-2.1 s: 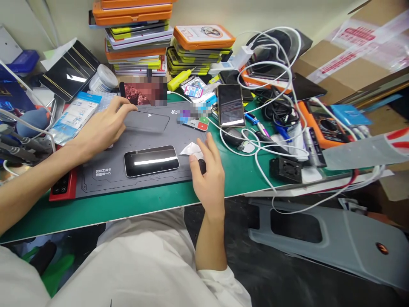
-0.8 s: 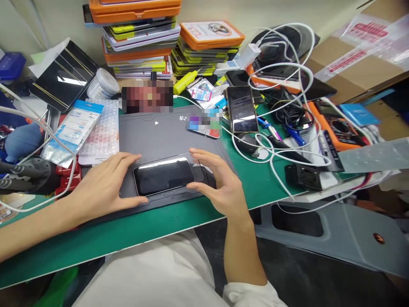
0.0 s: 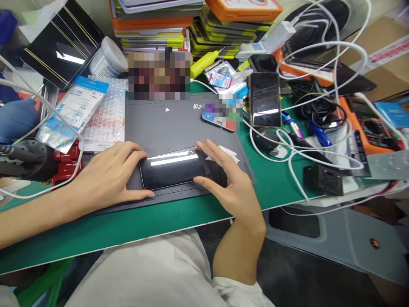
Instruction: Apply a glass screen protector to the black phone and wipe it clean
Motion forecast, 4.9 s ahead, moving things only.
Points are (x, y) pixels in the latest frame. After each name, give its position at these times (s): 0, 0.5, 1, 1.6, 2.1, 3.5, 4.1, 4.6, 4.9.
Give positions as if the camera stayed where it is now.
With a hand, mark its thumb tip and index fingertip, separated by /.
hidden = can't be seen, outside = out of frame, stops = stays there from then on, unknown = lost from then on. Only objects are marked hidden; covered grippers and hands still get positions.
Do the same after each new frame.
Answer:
left hand: (153, 193)/(145, 158) (152, 190)/(145, 158) (151, 189)/(145, 160) (151, 187)/(146, 158) (149, 185)/(145, 155) (149, 185)/(146, 156) (150, 187)/(144, 158) stops
right hand: (192, 176)/(204, 140) (192, 176)/(200, 145) (193, 178)/(201, 144) (191, 176)/(202, 142) (193, 177)/(201, 142) (192, 176)/(196, 145) (195, 175)/(196, 146) stops

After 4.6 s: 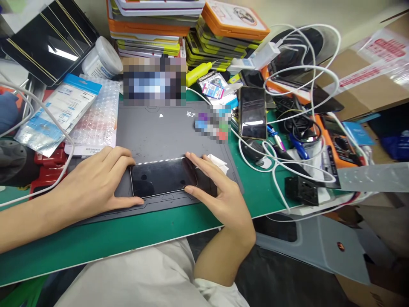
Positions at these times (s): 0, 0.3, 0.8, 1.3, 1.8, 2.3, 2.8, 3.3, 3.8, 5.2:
white cleaning wipe: (216, 165) (216, 165) (216, 165) (216, 165) (209, 163) (207, 168) (172, 171) (146, 179) (188, 172) (194, 182)
left hand: (141, 197)/(133, 165) (141, 196)/(133, 165) (139, 193)/(133, 163) (137, 192)/(133, 163) (137, 197)/(130, 165) (140, 209)/(139, 161) (141, 205)/(142, 162) (141, 203)/(146, 160) stops
right hand: (186, 184)/(188, 156) (185, 183)/(187, 156) (184, 184)/(188, 155) (181, 185)/(189, 153) (206, 165)/(209, 149) (209, 166)/(204, 166) (174, 182)/(167, 184) (149, 192)/(137, 192) (197, 182)/(186, 179) (201, 193)/(190, 187)

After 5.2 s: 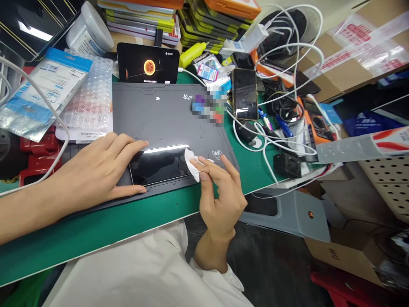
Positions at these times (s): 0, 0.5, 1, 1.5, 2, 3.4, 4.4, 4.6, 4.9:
white cleaning wipe: (194, 165) (179, 163) (161, 167) (183, 166) (170, 171) (191, 163) (154, 151) (145, 153) (167, 151)
right hand: (202, 173)/(193, 167) (183, 174)/(173, 172) (169, 179)/(154, 177) (185, 178)/(175, 171) (179, 185)/(165, 179) (197, 173)/(187, 164) (145, 167)/(150, 148) (119, 182)/(131, 152) (163, 168)/(157, 148)

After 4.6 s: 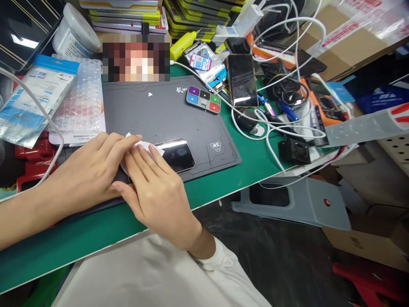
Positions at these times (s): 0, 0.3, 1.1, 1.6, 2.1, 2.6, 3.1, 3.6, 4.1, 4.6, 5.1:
white cleaning wipe: (137, 152) (160, 148) (173, 148) (166, 153) (157, 152) (175, 148) (178, 148) (181, 155) (173, 141) (163, 150) (167, 165)
left hand: (136, 179)/(142, 141) (142, 184)/(139, 139) (140, 186)/(138, 143) (138, 188)/(131, 151) (135, 183)/(131, 152) (126, 179)/(135, 150) (132, 179)/(139, 150) (123, 161)/(133, 148) stops
right hand: (114, 183)/(124, 152) (157, 165)/(151, 145) (168, 167)/(166, 146) (164, 179)/(161, 150) (161, 175)/(150, 149) (173, 170)/(172, 142) (176, 166)/(172, 145) (178, 172)/(172, 152) (165, 158)/(163, 142) (161, 171)/(158, 153) (158, 191)/(157, 164)

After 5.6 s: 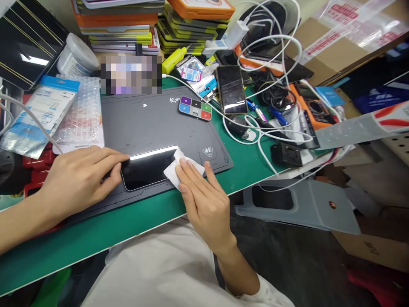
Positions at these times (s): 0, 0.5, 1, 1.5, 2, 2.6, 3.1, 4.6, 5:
white cleaning wipe: (180, 168) (127, 169) (174, 156) (130, 160) (170, 156) (178, 164) (187, 141) stops
left hand: (117, 166)/(127, 161) (109, 160)/(122, 152) (118, 167)/(131, 153) (100, 161)/(125, 136) (110, 166)/(130, 151) (131, 185)/(134, 162) (125, 182)/(134, 162) (123, 185)/(140, 165) (122, 185)/(145, 165)
right hand: (181, 185)/(174, 167) (113, 198)/(115, 174) (171, 173)/(167, 153) (117, 188)/(119, 163) (168, 177)/(164, 151) (185, 178)/(174, 165) (191, 149)/(183, 139) (188, 151)/(180, 140) (182, 155)/(179, 139)

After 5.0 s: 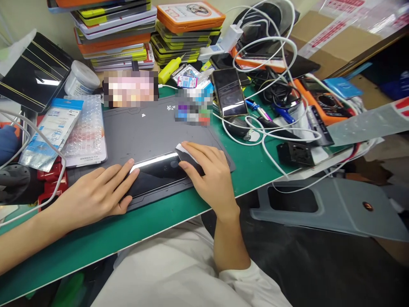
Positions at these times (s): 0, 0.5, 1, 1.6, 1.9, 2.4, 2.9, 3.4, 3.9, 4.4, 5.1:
clear glass screen protector: (157, 175) (157, 175) (157, 174) (158, 173) (158, 173) (158, 173) (156, 170) (149, 165) (147, 159) (147, 162) (142, 143)
white cleaning wipe: (182, 148) (185, 145) (185, 145) (185, 145) (185, 145) (185, 145) (185, 145) (186, 151) (172, 174) (167, 154) (166, 159)
left hand: (125, 193)/(145, 173) (126, 192)/(144, 171) (126, 192)/(139, 173) (127, 192)/(142, 172) (126, 192)/(142, 172) (134, 196)/(138, 173) (129, 188)/(140, 162) (121, 182)/(136, 158) (118, 181)/(135, 154) (119, 181)/(136, 156) (111, 178)/(127, 140)
right hand: (180, 161)/(177, 146) (164, 179)/(168, 148) (165, 182)/(169, 148) (165, 181)/(169, 148) (166, 181)/(169, 147) (166, 181)/(169, 150) (184, 169)/(174, 143) (186, 157)/(183, 157) (176, 188)/(164, 178) (159, 184)/(157, 154) (155, 194)/(158, 160)

